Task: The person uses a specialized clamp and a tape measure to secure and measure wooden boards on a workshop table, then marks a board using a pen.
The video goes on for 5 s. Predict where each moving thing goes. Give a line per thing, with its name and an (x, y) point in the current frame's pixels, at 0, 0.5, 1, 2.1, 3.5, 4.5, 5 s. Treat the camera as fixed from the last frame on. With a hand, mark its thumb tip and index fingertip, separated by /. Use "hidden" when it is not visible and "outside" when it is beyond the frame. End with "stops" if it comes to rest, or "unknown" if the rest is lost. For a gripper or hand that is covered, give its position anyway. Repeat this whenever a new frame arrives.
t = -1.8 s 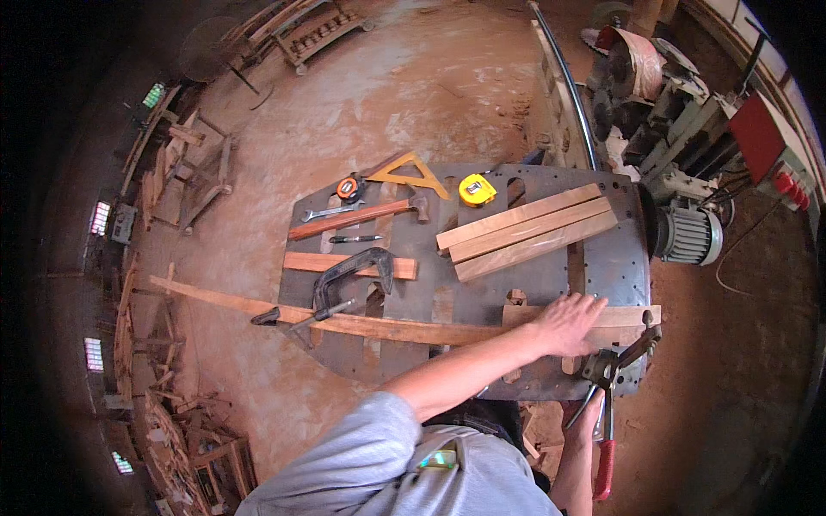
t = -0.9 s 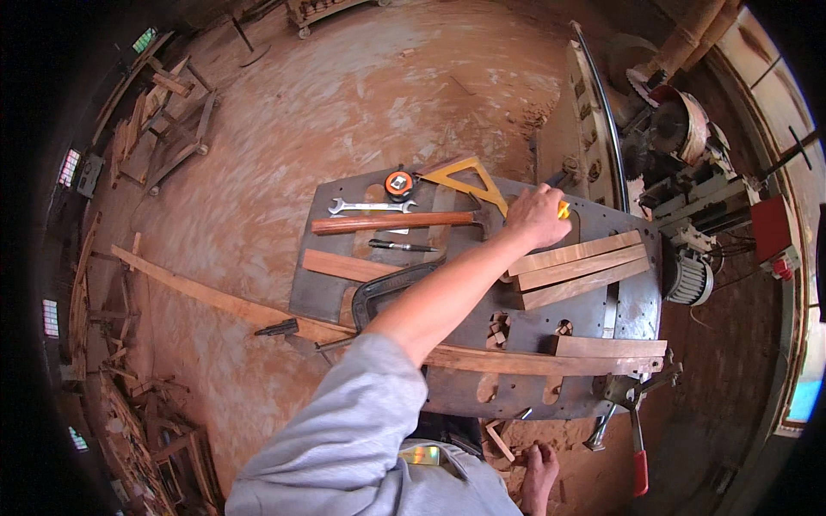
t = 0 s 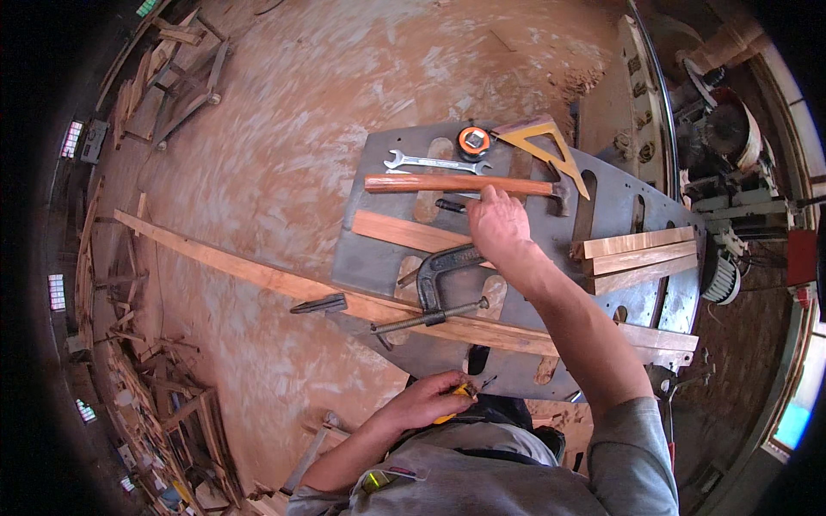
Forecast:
yellow tape measure: (453, 400) (465, 379) (508, 383) (391, 389) (397, 410) (403, 412) (405, 417)
black pen: (462, 209) (509, 277) (538, 377) (664, 367) (609, 380) (604, 381) (600, 386)
left hand: (469, 402)/(478, 391) (480, 393)/(481, 377) (517, 401)/(520, 357) (395, 385)/(387, 379) (429, 386)/(413, 389) (438, 386)/(421, 390) (437, 392)/(423, 394)
right hand: (475, 215)/(479, 213) (509, 296)/(510, 287) (517, 386)/(513, 373) (659, 358)/(657, 360) (615, 365)/(609, 364) (608, 368)/(601, 368) (605, 370)/(600, 372)

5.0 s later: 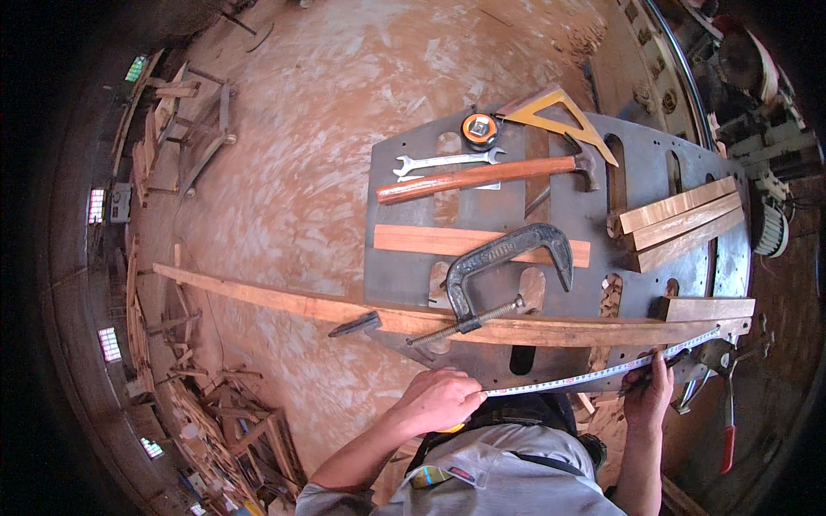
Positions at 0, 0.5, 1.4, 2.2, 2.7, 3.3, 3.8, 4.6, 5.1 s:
yellow tape measure: (452, 426) (433, 432) (338, 384) (336, 378) (336, 376) (344, 378) (360, 387) (371, 395) (373, 399)
black pen: (654, 372) (644, 386) (545, 427) (534, 431) (536, 429) (544, 426) (554, 424) (568, 416) (571, 418)
left hand: (483, 397)/(469, 399) (464, 404)/(455, 402) (371, 367)/(371, 364) (372, 363)/(370, 360) (373, 362)/(371, 359) (381, 364)/(374, 359) (394, 370)/(388, 367) (404, 376)/(392, 376) (407, 379)/(393, 378)
right hand: (660, 352)/(655, 355) (647, 368)/(640, 371) (560, 410)/(555, 410) (551, 416)/(543, 418) (551, 414)/(543, 415) (559, 411)/(551, 411) (571, 409)/(564, 405) (583, 399)/(573, 398) (587, 402)/(577, 398)

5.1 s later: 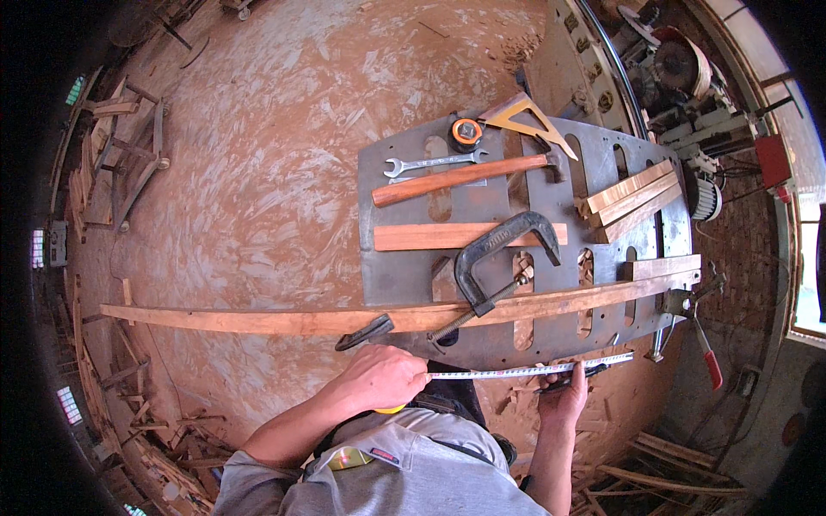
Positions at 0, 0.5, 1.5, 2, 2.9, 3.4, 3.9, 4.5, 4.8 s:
yellow tape measure: (390, 409) (392, 408) (396, 403) (396, 402) (403, 386) (416, 403) (435, 414) (352, 348) (348, 333)
black pen: (573, 379) (576, 378) (572, 376) (566, 371) (510, 343) (524, 316) (542, 327) (529, 395) (537, 386)
dark metal C-clamp: (492, 241) (492, 241) (492, 241) (492, 241) (492, 241) (498, 244) (514, 259) (575, 343) (577, 332)
left hand: (430, 377)/(411, 381) (432, 378)/(416, 381) (431, 369)/(416, 373) (428, 368)/(418, 370) (430, 356)/(428, 355) (448, 373)/(449, 375) (471, 390)/(471, 392) (367, 308)/(376, 319) (362, 290)/(368, 302)
right hand: (583, 362)/(573, 361) (585, 362)/(574, 363) (586, 360)/(575, 358) (556, 356)/(553, 373) (500, 325)/(486, 321) (513, 311)/(495, 318) (523, 316)/(511, 309) (555, 382)/(547, 370) (559, 371)/(550, 358)

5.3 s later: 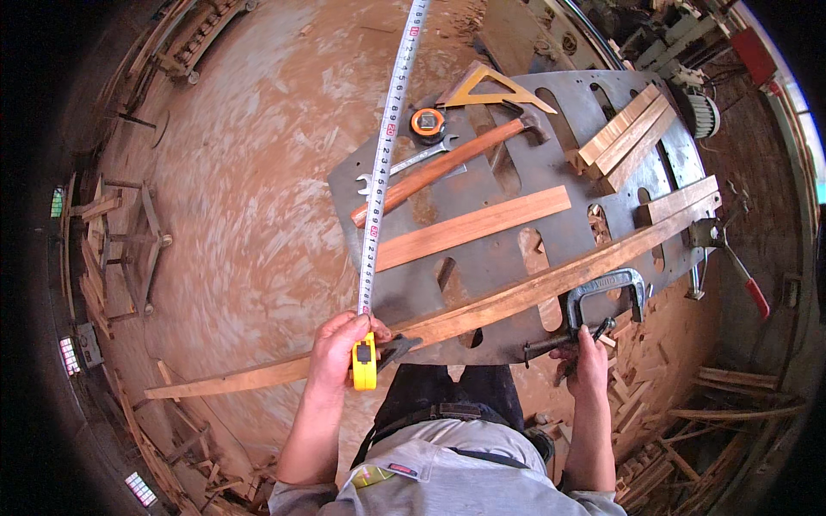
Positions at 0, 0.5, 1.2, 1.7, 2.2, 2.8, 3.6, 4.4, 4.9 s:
yellow tape measure: (364, 361) (358, 362) (345, 366) (347, 353) (344, 340) (352, 347) (354, 356) stops
black pen: (587, 342) (591, 342) (602, 346) (590, 329) (588, 325) (574, 319) (552, 304) (542, 301) (536, 298)
left hand: (361, 317)/(373, 328) (349, 320)/(369, 328) (326, 330)/(345, 334) (315, 325)/(326, 325) (310, 313)/(323, 312) (320, 317)/(333, 317) (323, 327)/(338, 328) stops
right hand: (584, 325)/(567, 335) (580, 330)/(571, 349) (602, 336)/(595, 329) (580, 320)/(570, 324) (575, 325)/(570, 316) (558, 318)/(553, 313) (531, 304)/(526, 297) (519, 303)/(524, 296) (514, 303)/(519, 288)

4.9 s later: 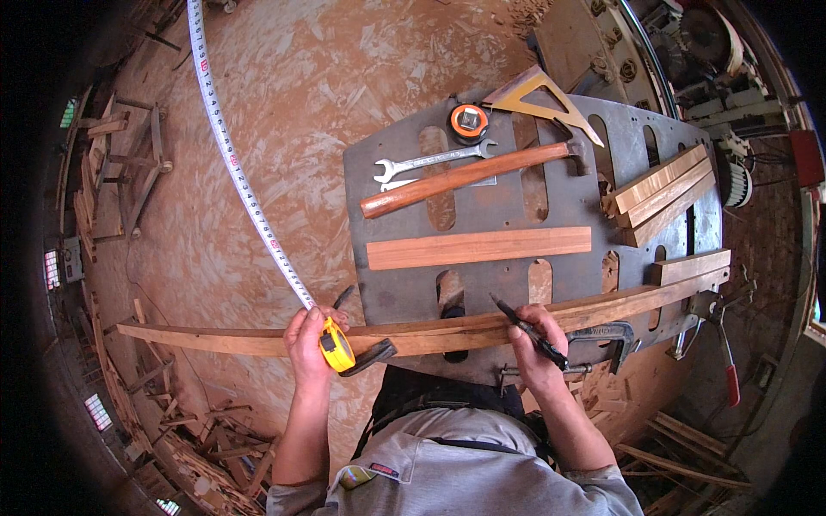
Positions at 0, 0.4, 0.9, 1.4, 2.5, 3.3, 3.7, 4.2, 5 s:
black pen: (530, 332) (521, 329) (510, 325) (508, 326) (503, 328) (501, 329) (504, 330) (534, 316) (528, 315)
left hand: (310, 311)/(326, 313) (312, 310)/(325, 311) (312, 311)/(325, 313) (310, 312)/(325, 313) (312, 311)/(327, 311) (310, 310)/(323, 311) (304, 306)/(317, 307) (303, 299)/(318, 298) (316, 294)/(331, 299)
right hand: (508, 331)/(517, 318) (500, 326)/(504, 311) (491, 326)/(497, 305) (489, 327)/(496, 305) (482, 324)/(489, 310) (478, 322)/(487, 308) (481, 322)/(489, 309) (507, 304)/(518, 290) (502, 302)/(512, 288)

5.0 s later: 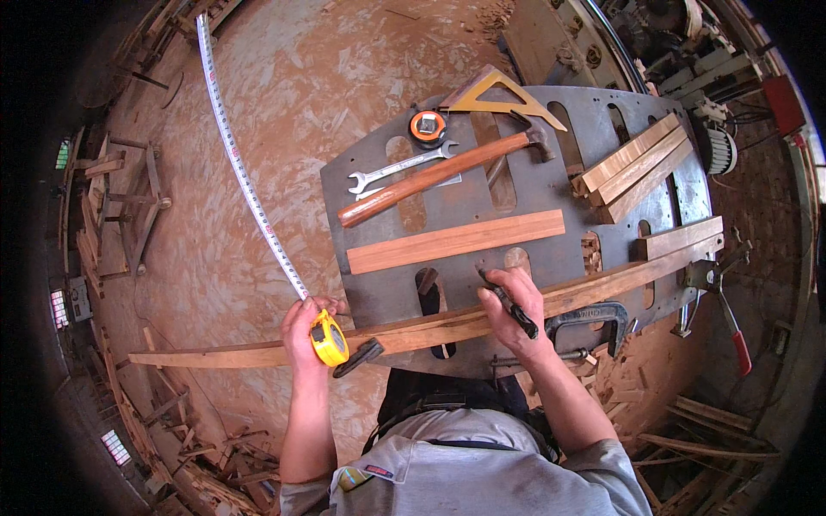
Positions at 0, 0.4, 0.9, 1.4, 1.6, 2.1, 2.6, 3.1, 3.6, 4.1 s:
yellow tape measure: (329, 339) (353, 330) (366, 330) (364, 328) (366, 327) (370, 325) stops
black pen: (508, 303) (501, 301) (434, 293) (407, 297) (411, 295) (418, 280) (417, 279) (422, 277) (424, 277) hidden
left hand: (306, 302)/(321, 306) (335, 291)/(350, 291) (353, 289)/(361, 276) (355, 288)/(366, 291) (354, 287)/(366, 288) (360, 286)/(370, 285) (362, 285)/(372, 281) stops
right hand: (482, 293)/(489, 277) (475, 294)/(482, 278) (408, 292)/(412, 274) (386, 292)/(388, 274) (389, 292)/(391, 273) (396, 276)/(397, 262) (395, 275)/(396, 261) (399, 274)/(400, 261) (402, 273)/(403, 260) unknown

